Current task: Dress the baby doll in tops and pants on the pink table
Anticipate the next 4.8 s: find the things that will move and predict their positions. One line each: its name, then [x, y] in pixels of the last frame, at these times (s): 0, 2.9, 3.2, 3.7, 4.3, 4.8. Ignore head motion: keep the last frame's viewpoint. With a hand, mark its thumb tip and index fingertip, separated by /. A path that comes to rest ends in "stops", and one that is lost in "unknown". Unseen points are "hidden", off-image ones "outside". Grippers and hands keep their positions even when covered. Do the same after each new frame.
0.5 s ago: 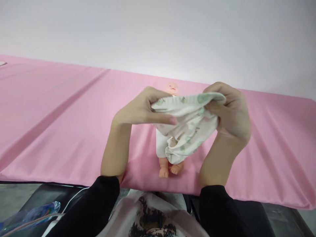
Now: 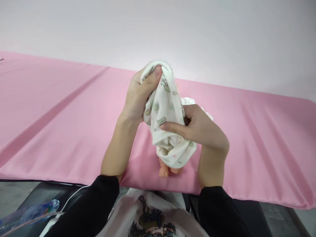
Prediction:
white patterned baby pants: [168, 115] [207, 157] [192, 166] [184, 181] [173, 149] [177, 150]
baby doll: [164, 165] [164, 165] [164, 165] [154, 123] [162, 119] [166, 115]
right hand: [164, 129]/[166, 120] [202, 156]/[203, 153] [176, 147]/[178, 148] [188, 216]/[192, 197] [163, 149]/[175, 144] [171, 138]/[168, 128]

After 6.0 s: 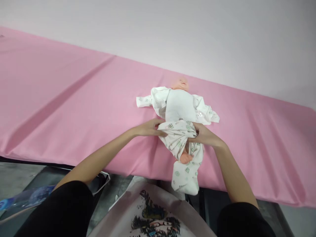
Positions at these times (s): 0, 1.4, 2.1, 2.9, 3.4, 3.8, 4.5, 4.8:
white patterned baby pants: [183, 144] [177, 145] [177, 142] [175, 139] [177, 142] [181, 143] [180, 142] [180, 138]
right hand: [185, 141]/[181, 129] [177, 142]/[171, 123] [176, 130]/[174, 119] [187, 129]/[179, 121] [178, 112]/[181, 114] [185, 107]/[185, 105] [186, 106]/[183, 109] [179, 125]/[176, 119]

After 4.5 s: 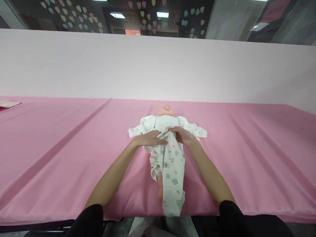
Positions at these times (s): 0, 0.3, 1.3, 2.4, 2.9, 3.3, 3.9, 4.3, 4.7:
white patterned baby pants: [169, 165] [168, 160] [170, 160] [170, 153] [170, 151] [167, 149] [166, 161] [167, 167] [166, 172]
left hand: [167, 143]/[166, 142] [165, 132]/[168, 130] [168, 136]/[171, 135] [171, 144]/[171, 142] [171, 137]/[174, 135] [172, 139]/[173, 130] [170, 146]/[172, 132] [175, 153]/[174, 147] [172, 171]/[175, 157]
right hand: [167, 130]/[167, 133] [164, 148]/[162, 143] [165, 146]/[167, 143] [172, 145]/[166, 139] [171, 146]/[163, 137] [168, 137]/[164, 133] [171, 154]/[170, 151] [173, 157]/[170, 151] [171, 160]/[170, 154]

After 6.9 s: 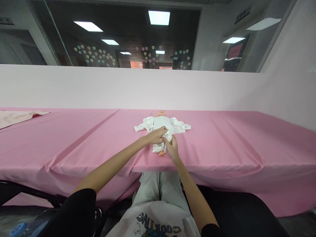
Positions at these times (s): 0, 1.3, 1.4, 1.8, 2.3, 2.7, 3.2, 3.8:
left hand: [161, 138]/[165, 137] [165, 135]/[167, 132] [164, 134]/[166, 132] [165, 137]/[169, 133] [164, 139]/[167, 136] [165, 139]/[167, 136] [164, 146]/[170, 134] [162, 138]/[164, 134]
right hand: [164, 137]/[167, 133] [169, 138]/[167, 134] [166, 137]/[166, 133] [165, 141]/[169, 136] [166, 141]/[168, 136] [173, 140]/[170, 136] [174, 139]/[174, 137] [172, 140]/[170, 136]

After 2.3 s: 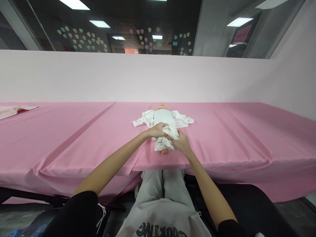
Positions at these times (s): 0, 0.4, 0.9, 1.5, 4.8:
white patterned baby pants: [166, 138] [167, 138] [168, 139] [167, 137] [165, 124]
baby doll: [164, 120] [164, 121] [164, 121] [164, 121] [160, 109]
left hand: [167, 136]/[170, 133] [168, 136]/[171, 133] [168, 144]/[174, 130] [165, 135]/[167, 129] [153, 116]/[153, 118]
right hand: [169, 138]/[172, 133] [177, 137]/[173, 132] stops

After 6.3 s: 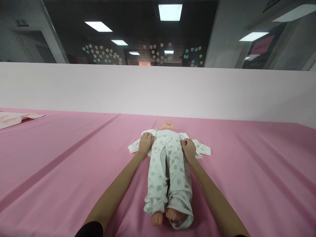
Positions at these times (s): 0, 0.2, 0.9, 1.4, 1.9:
white long-sleeved baby top: [151, 133] [151, 133] [153, 137] [157, 136] [158, 136]
left hand: [153, 137]/[152, 139] [146, 137]/[143, 139] [170, 147]/[167, 143] [151, 136]/[155, 134] [155, 140]/[154, 135]
right hand: [183, 140]/[184, 144] [186, 142]/[188, 140] [188, 145]/[188, 142] [187, 145]/[191, 143] unknown

